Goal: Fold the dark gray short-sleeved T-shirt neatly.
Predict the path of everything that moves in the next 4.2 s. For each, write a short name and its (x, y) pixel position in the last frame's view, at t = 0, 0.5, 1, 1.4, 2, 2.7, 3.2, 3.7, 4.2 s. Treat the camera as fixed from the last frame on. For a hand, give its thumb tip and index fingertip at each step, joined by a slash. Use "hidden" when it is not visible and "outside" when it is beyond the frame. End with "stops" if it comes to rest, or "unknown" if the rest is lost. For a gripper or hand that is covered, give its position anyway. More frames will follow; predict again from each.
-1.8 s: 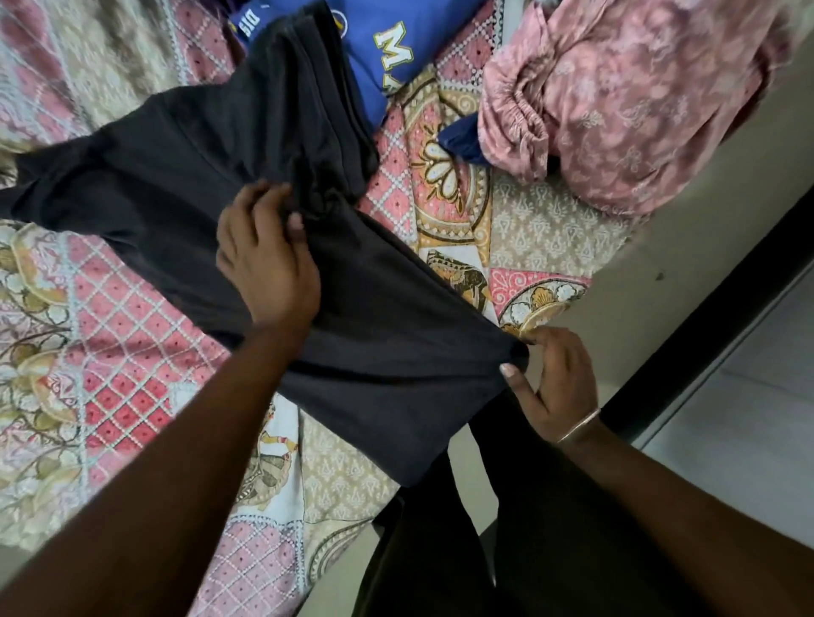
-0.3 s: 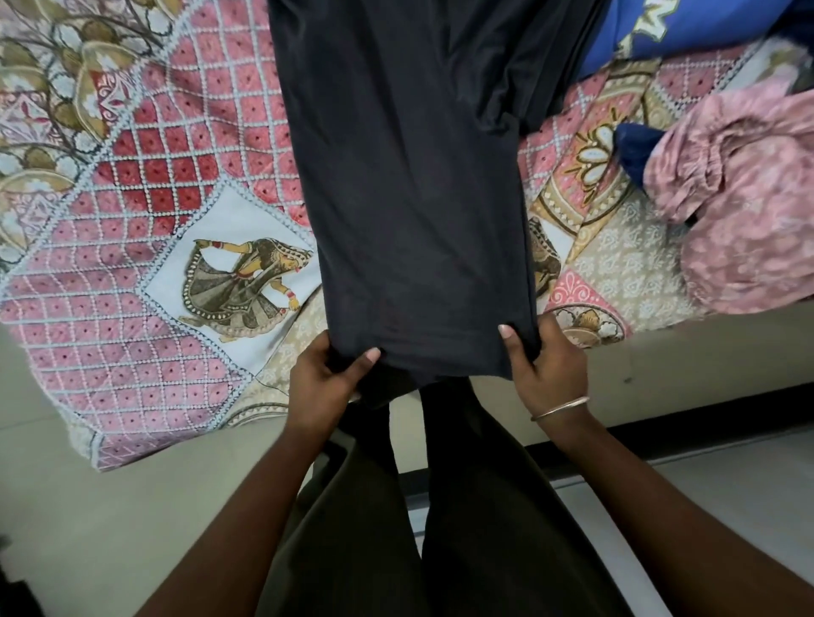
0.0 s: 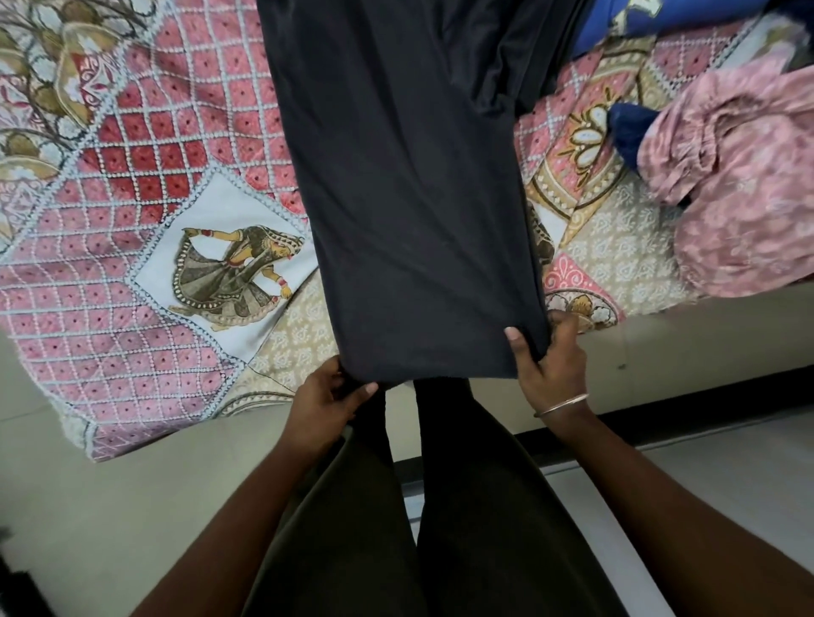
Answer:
dark gray T-shirt: (401, 134) (403, 133) (394, 120) (398, 95) (387, 82) (387, 89) (406, 88) (412, 105) (418, 95)
left hand: (374, 388)/(369, 365) (326, 335)/(322, 329) (360, 181)/(303, 126) (360, 71)/outside outside outside outside (374, 2)/outside (373, 7)/outside
right hand: (513, 325)/(541, 319) (529, 315)/(555, 287) (439, 175)/(479, 118) (418, 64)/outside (423, 81)/(478, 14) (424, 82)/(481, 19) outside outside outside

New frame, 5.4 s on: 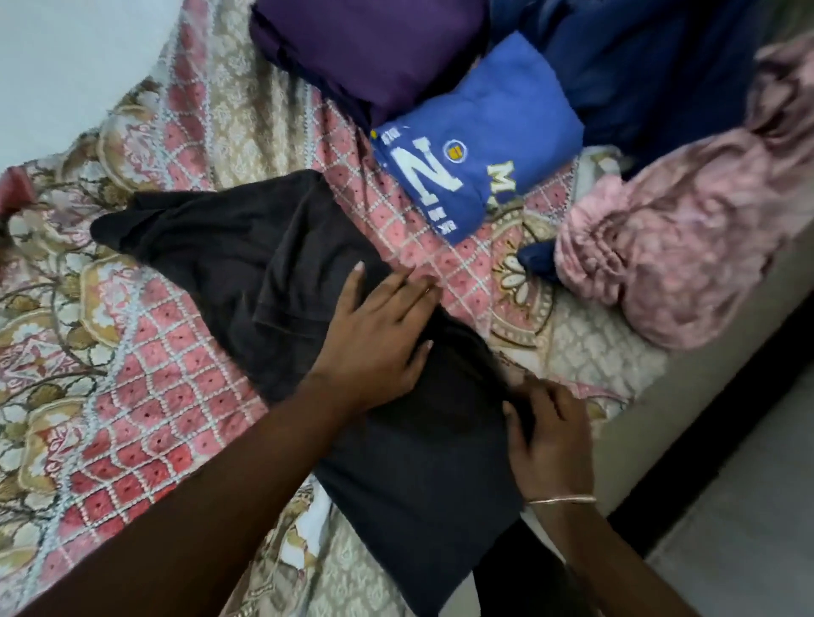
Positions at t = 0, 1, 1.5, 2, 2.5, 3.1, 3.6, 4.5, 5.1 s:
dark gray T-shirt: (350, 350) (360, 374) (341, 356) (362, 375) (383, 402) (391, 443) (377, 429) (371, 405) (364, 386)
left hand: (422, 343)/(429, 291) (411, 340)/(426, 323) (401, 464)/(417, 435) (468, 592)/(438, 579) outside outside outside (398, 584)/(419, 571) (345, 523)/(352, 524)
right hand: (514, 401)/(521, 385) (531, 519)/(530, 512) (541, 496)/(548, 474) (553, 514)/(562, 508) (582, 556)/(579, 552) (603, 615)/(601, 596) (621, 603)/(594, 588) (533, 502)/(518, 467) (497, 424)/(497, 413)

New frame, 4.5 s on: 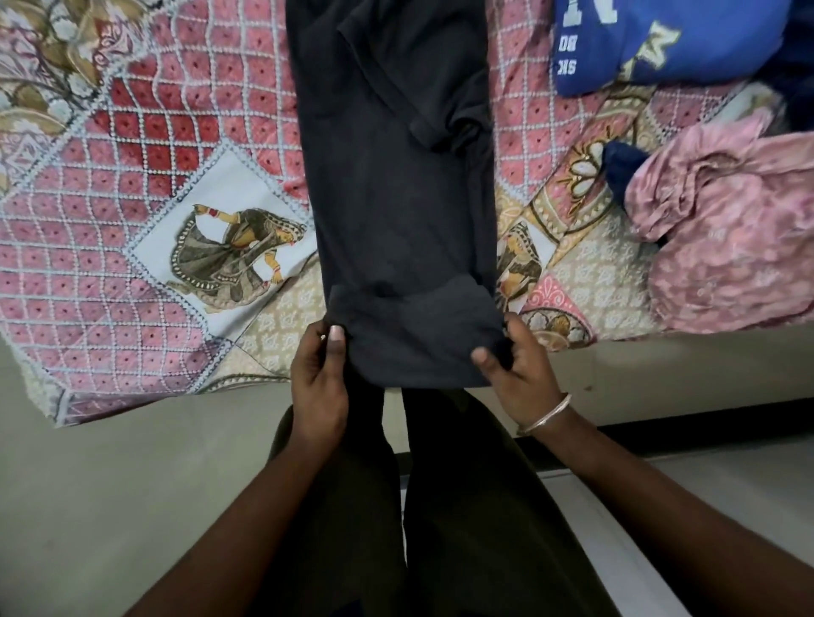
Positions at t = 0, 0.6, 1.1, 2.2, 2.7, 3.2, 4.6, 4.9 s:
dark gray T-shirt: (401, 184) (399, 172) (397, 167) (387, 54) (392, 54) (372, 133) (370, 95) (373, 102)
left hand: (338, 326)/(358, 330) (321, 267)/(325, 276) (345, 281)/(333, 299) (305, 114)/(303, 146) (322, 86)/(323, 124) (274, 173)/(295, 174) outside outside
right hand: (475, 335)/(477, 319) (486, 277)/(489, 276) (483, 277)/(502, 281) (493, 124)/(503, 132) (491, 98)/(494, 134) (523, 190)/(501, 189) (460, 63)/(476, 81) (459, 62)/(482, 80)

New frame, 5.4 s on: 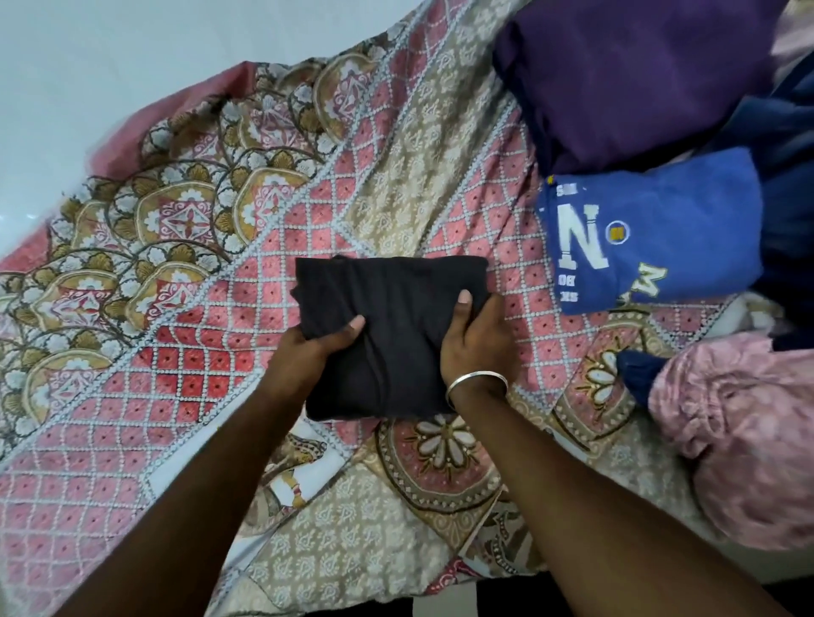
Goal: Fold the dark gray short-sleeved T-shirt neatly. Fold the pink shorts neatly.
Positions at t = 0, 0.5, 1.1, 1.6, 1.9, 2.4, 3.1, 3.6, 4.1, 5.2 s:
dark gray T-shirt: (392, 337) (585, 293) (655, 217) (640, 227) (646, 213) (620, 220) (596, 205) stops
pink patterned shorts: (750, 433) (750, 433) (750, 433) (750, 433) (750, 433) (750, 433) outside outside outside hidden
left hand: (367, 323)/(350, 317) (526, 240)/(523, 245) (672, 151)/(605, 95) (668, 205)/(603, 133) (769, 244)/(760, 150) (715, 246)/(709, 159) outside unknown
right hand: (468, 292)/(482, 306) (744, 227)/(726, 240) (695, 200)/(716, 153) (674, 226)/(718, 173) outside (799, 350)/(803, 311) outside unknown

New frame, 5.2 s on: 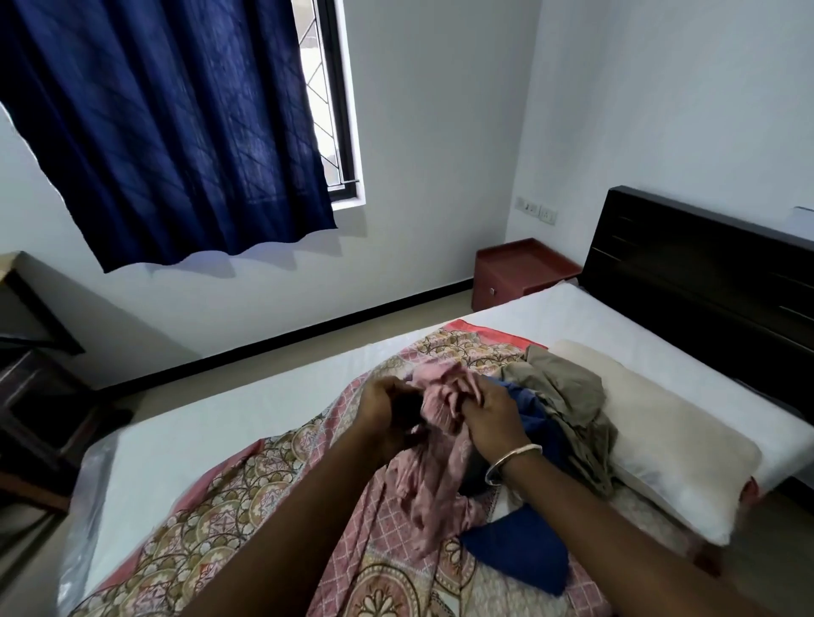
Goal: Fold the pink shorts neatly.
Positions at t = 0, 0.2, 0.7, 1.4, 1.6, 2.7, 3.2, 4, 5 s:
pink patterned shorts: (435, 452) (439, 436) (423, 475) (424, 435) (427, 416) (454, 400) (450, 384) (384, 354) (396, 378)
left hand: (412, 393)/(425, 401) (433, 403)/(435, 385) (419, 359)/(424, 387) (354, 337)/(371, 327) (334, 321)/(342, 308) (433, 253)/(453, 235) (445, 288)/(451, 282) (339, 193)/(326, 223) (344, 306)/(430, 250)
right hand: (463, 397)/(449, 398) (463, 385)/(440, 374) (425, 391)/(437, 365) (508, 323)/(484, 310) (531, 314)/(517, 300) (448, 259)/(434, 255) (459, 195)/(458, 191) (431, 232)/(436, 226) (434, 241)/(396, 225)

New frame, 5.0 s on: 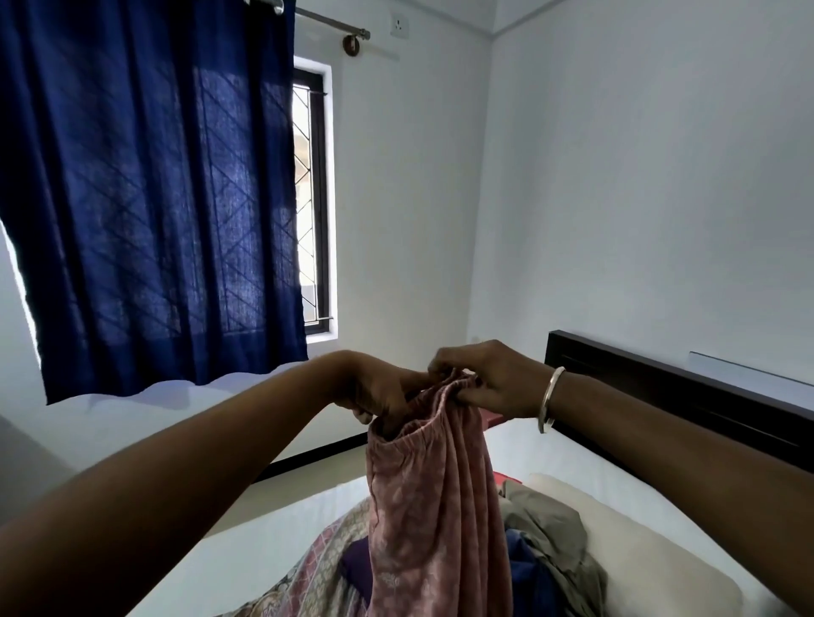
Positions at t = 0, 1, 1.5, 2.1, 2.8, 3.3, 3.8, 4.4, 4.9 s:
pink patterned shorts: (435, 509) (304, 537) (280, 616) outside outside outside outside outside outside
left hand: (393, 442)/(451, 393) (265, 394)/(271, 404) (230, 455)/(223, 465) outside outside outside outside outside outside
right hand: (461, 388)/(431, 376) (361, 402)/(362, 403) (314, 452)/(306, 452) outside outside outside outside outside outside

